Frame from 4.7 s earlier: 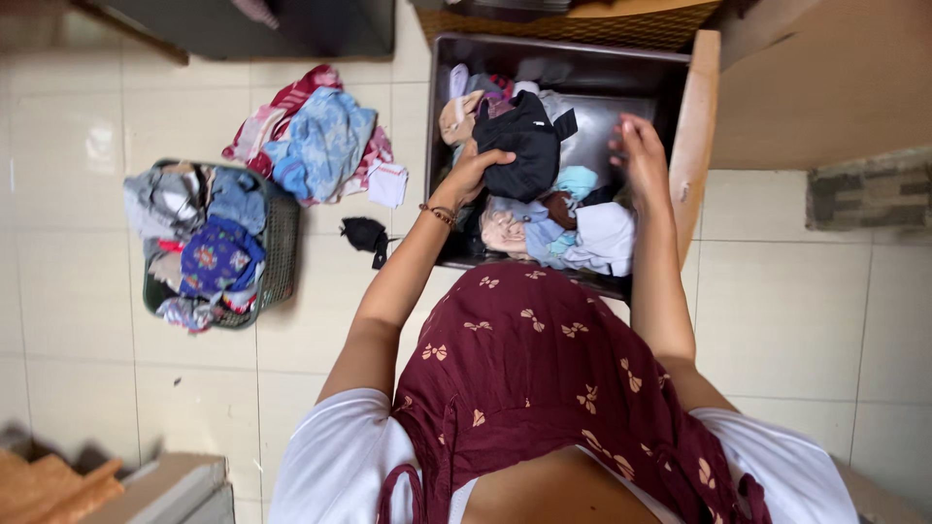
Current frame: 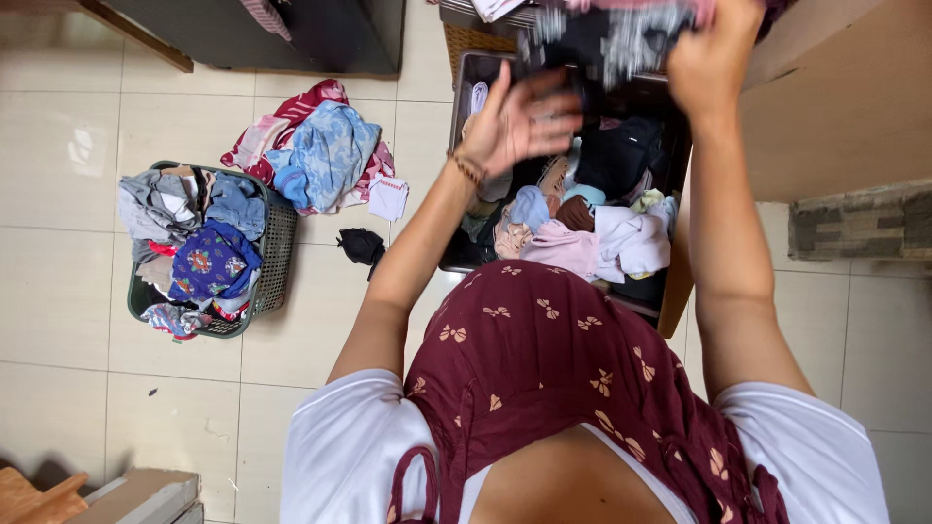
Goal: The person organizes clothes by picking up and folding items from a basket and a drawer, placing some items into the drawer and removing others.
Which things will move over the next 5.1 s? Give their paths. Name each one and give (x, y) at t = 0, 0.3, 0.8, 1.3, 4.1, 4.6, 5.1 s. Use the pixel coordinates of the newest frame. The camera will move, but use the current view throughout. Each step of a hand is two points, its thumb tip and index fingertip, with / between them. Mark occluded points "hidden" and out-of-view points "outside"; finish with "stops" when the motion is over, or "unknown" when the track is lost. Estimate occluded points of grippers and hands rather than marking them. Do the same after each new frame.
stack of pink and black patterned bras: (623, 38) (620, 142) (634, 150) (636, 148) (588, 147) stops
folded white garment: (497, 7) (497, 7) (497, 7) (497, 7) (540, 212) (538, 212) (532, 208)
left hand: (496, 71)/(552, 72) (538, 133)/(567, 160) (611, 155)/(611, 146) (598, 158)/(596, 149) (529, 213)/(528, 198) (528, 212)/(528, 197) (519, 208)/(520, 190)
right hand: (678, 21)/outside (660, 164)/(648, 131) (593, 209)/(615, 159) (595, 204)/(611, 163) unknown

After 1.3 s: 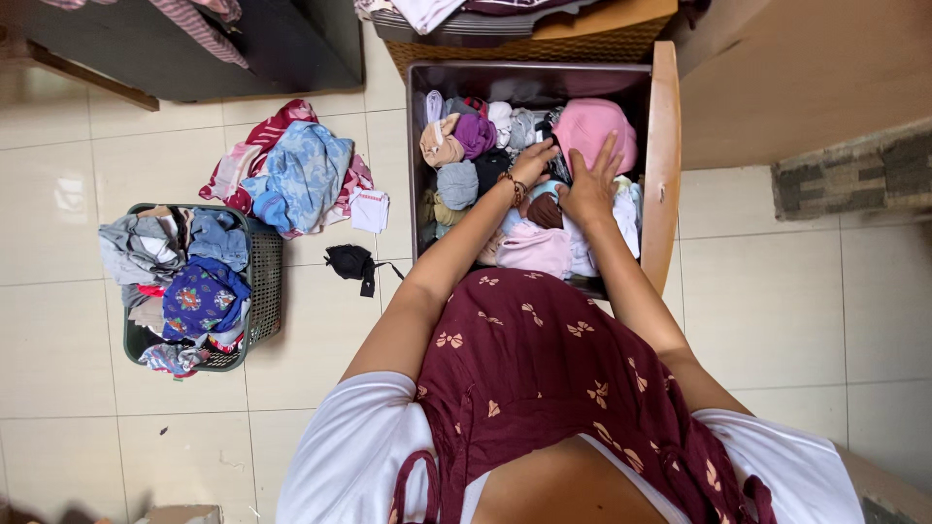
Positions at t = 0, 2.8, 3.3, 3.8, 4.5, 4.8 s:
stack of pink and black patterned bras: (590, 135) (517, 155) stops
folded white garment: (430, 13) (508, 207) (506, 207) (498, 205) (434, 229) (381, 235)
yellow and blue rolled socks: hidden hidden hidden (529, 29) (470, 141) (469, 147)
left hand: (558, 146)/(556, 136) (495, 210)/(494, 194) (494, 210)/(494, 193) (484, 208)/(484, 188) (413, 238)/(411, 216) (365, 251)/(361, 224)

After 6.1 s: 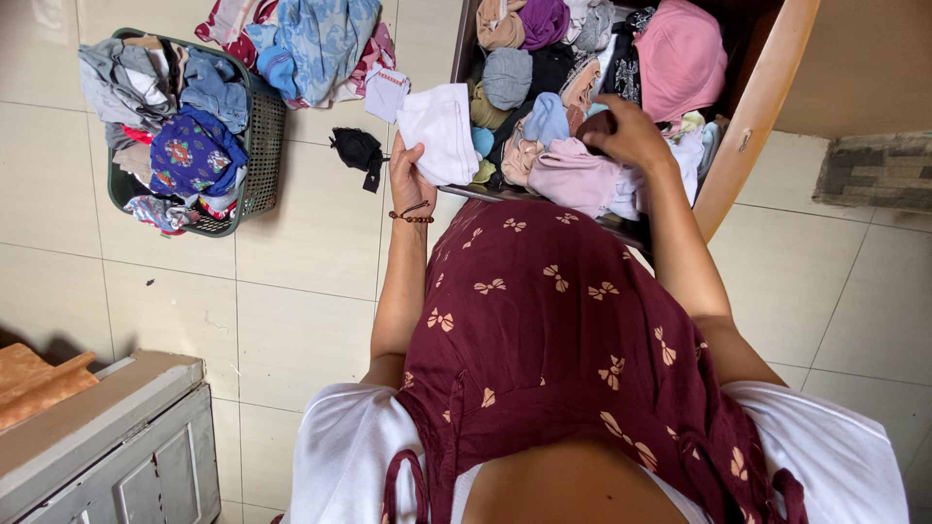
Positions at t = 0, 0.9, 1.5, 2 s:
folded white garment: (438, 134) (450, 127) (449, 124) (485, 127)
folded light pink garment: (574, 176) (571, 185) (594, 182) (621, 143)
left hand: (420, 146)/(418, 114) (431, 141)/(424, 107) (429, 138)/(423, 106) (467, 140)/(456, 108)
right hand: (593, 139)/(595, 99) (590, 196)/(582, 158) (598, 182)/(600, 160) (648, 147)/(650, 91)

